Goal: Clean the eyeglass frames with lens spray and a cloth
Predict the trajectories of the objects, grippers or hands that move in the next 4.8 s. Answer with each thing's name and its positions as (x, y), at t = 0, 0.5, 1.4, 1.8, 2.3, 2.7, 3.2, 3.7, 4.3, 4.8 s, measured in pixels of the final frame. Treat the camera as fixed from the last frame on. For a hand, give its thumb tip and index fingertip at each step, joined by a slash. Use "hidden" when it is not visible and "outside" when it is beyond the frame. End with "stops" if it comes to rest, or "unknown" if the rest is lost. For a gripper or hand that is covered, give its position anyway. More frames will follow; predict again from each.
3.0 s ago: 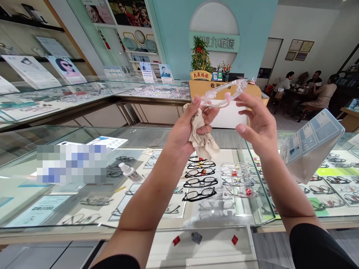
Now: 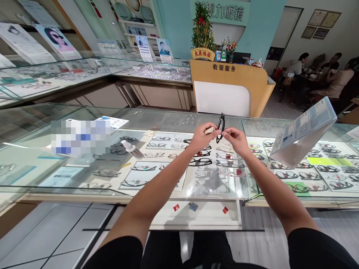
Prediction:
beige cleaning cloth: (209, 131) (205, 133) (204, 131) (212, 132) (199, 138) (159, 153) (158, 164) stops
small lens spray bottle: (132, 149) (132, 149) (132, 149) (132, 149) (132, 149) (132, 149) (132, 146) (182, 127) (211, 127) (210, 129)
black eyeglass frames: (220, 128) (217, 127) (214, 124) (223, 127) (227, 128) (228, 128) (230, 125) (229, 126) (225, 129) (220, 133)
left hand: (224, 130)/(216, 131) (220, 133)/(216, 130) (218, 130)/(214, 128) (226, 134)/(224, 129) (207, 133)/(210, 129) (166, 149)/(164, 144) (142, 148)/(133, 144) (187, 128)/(186, 126) (214, 120)/(214, 132) (216, 123)/(211, 133)
right hand: (220, 132)/(223, 135) (238, 120)/(239, 122) (229, 135)/(231, 124) (224, 131)/(221, 127) (224, 130)/(221, 131) (225, 127)/(223, 134) (229, 126)/(224, 132) (229, 128)/(223, 131) (226, 130)/(219, 136) (221, 135)/(215, 141)

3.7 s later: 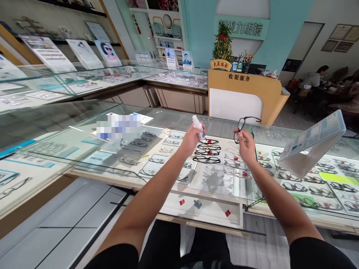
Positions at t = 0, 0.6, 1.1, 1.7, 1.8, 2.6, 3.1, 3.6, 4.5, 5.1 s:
beige cleaning cloth: (174, 157) (174, 157) (174, 157) (174, 157) (174, 157) (174, 157) (175, 156) (178, 143) (229, 135) (231, 143)
small lens spray bottle: (199, 127) (224, 129) (223, 131) (220, 127) (208, 119) (164, 132) stops
black eyeglass frames: (240, 130) (235, 133) (231, 136) (240, 132) stops
left hand: (202, 129)/(201, 127) (227, 124)/(224, 135) (228, 126)/(222, 136) (225, 125)/(220, 132) (213, 119)/(209, 124) (170, 137)/(164, 130) (184, 152)/(176, 150) (176, 136)/(178, 137) (231, 128)/(227, 134) (234, 135)/(232, 142)
right hand: (239, 132)/(233, 135) (236, 134)/(229, 139) (232, 137)/(225, 143) (241, 130)/(232, 134) (242, 129)/(234, 133) (242, 130)/(235, 132) (242, 129)/(236, 132) (242, 129)/(236, 132) (242, 130)/(234, 133) (240, 131)/(233, 138)

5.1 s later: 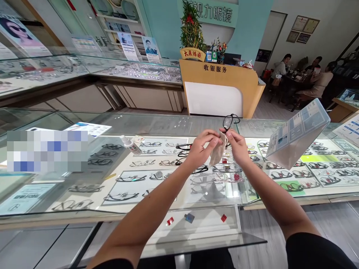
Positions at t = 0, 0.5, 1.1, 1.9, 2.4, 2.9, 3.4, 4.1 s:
beige cleaning cloth: (218, 149) (218, 147) (218, 151) (209, 138) (212, 142) (211, 147) (211, 148) (200, 139)
black eyeglass frames: (227, 130) (224, 132) (222, 135) (218, 140) (218, 143) (214, 147) (217, 146) (221, 136)
left hand: (220, 137)/(218, 144) (227, 146)/(223, 144) (221, 137)/(220, 138) (204, 125)/(210, 134) (218, 138)/(214, 141) (214, 130)/(209, 142) (221, 139)/(212, 140) (197, 119)/(198, 123)
right hand: (226, 131)/(219, 138) (224, 134)/(214, 136) (223, 138)/(215, 147) (217, 139)/(213, 145) (216, 142)/(215, 150) (211, 149)/(210, 157) (217, 141)/(211, 150) (224, 135)/(216, 142)

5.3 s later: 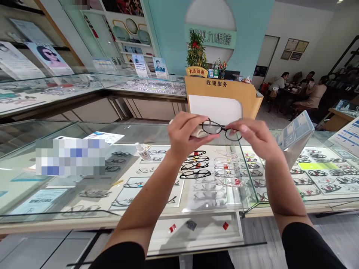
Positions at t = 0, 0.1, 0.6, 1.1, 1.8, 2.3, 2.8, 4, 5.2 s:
beige cleaning cloth: (195, 131) (191, 122) (185, 119) (179, 115) (180, 117) (180, 114) (180, 113) (183, 112) (182, 118)
black eyeglass frames: (223, 130) (220, 118) (216, 113) (216, 106) (215, 104) stops
left hand: (218, 136)/(204, 119) (215, 126)/(198, 109) (209, 120)/(194, 107) (203, 111)/(193, 101) (205, 112)/(190, 99) (200, 111)/(192, 98) (199, 109)/(193, 97) (201, 111)/(194, 101) (204, 113)/(188, 100)
right hand: (236, 128)/(227, 134) (237, 127)/(236, 112) (228, 122)/(235, 112) (229, 117)/(231, 107) (231, 114)/(232, 103) (234, 111)/(233, 104) (234, 113)/(233, 99) (240, 110)/(233, 105) (231, 112)/(231, 102)

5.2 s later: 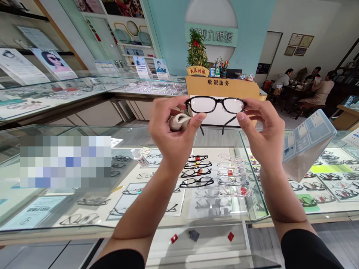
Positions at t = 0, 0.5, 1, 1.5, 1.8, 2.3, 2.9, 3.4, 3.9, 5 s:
beige cleaning cloth: (179, 123) (179, 121) (184, 120) (182, 120) (180, 122) (181, 125) (184, 126) (180, 128) (178, 130) (204, 152)
black eyeglass frames: (218, 104) (218, 104) (220, 103) (211, 107) (209, 107) (211, 109) (214, 111) (212, 110) (209, 112) (216, 118)
left hand: (205, 116)/(186, 101) (205, 114)/(188, 100) (207, 114)/(192, 96) (206, 113)/(184, 97) (207, 115)/(178, 97) (207, 117)/(179, 99) (211, 117)/(184, 100) (209, 116)/(177, 100) (206, 116)/(179, 105) (215, 110)/(214, 125)
right hand: (237, 114)/(236, 101) (238, 114)/(239, 101) (237, 115)/(241, 101) (226, 121)/(231, 103) (238, 112)/(235, 102) (241, 108)/(234, 106) (245, 108)/(237, 106) (241, 109)/(235, 107) (236, 107)/(229, 112) (217, 126)/(213, 118)

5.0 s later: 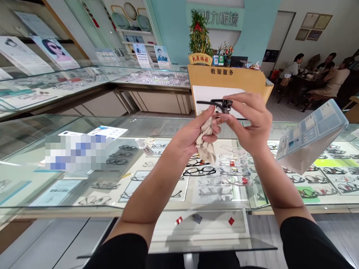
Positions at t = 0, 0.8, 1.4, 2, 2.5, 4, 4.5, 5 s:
beige cleaning cloth: (206, 142) (178, 132) (186, 137) (201, 160) (198, 162) (197, 116) (205, 120) (203, 117)
black eyeglass frames: (219, 105) (195, 181) (195, 185) (196, 181) stops
black eyeglass frames with tag: (199, 171) (199, 171) (199, 171) (199, 171) (197, 167) (218, 109) (224, 111) (220, 109)
left hand: (218, 98)/(217, 115) (187, 132)/(184, 133) (196, 139)/(190, 140) (203, 171)/(198, 168) (196, 169)/(192, 165) (221, 115)/(212, 114) (230, 119)/(219, 119) (227, 114)/(216, 114)
right hand: (220, 114)/(216, 106) (200, 186)/(201, 182) (203, 186)/(202, 187) (216, 152)/(223, 154) (226, 149)/(233, 152) (258, 94)/(255, 92) (231, 106)/(247, 81) (241, 112)/(246, 78)

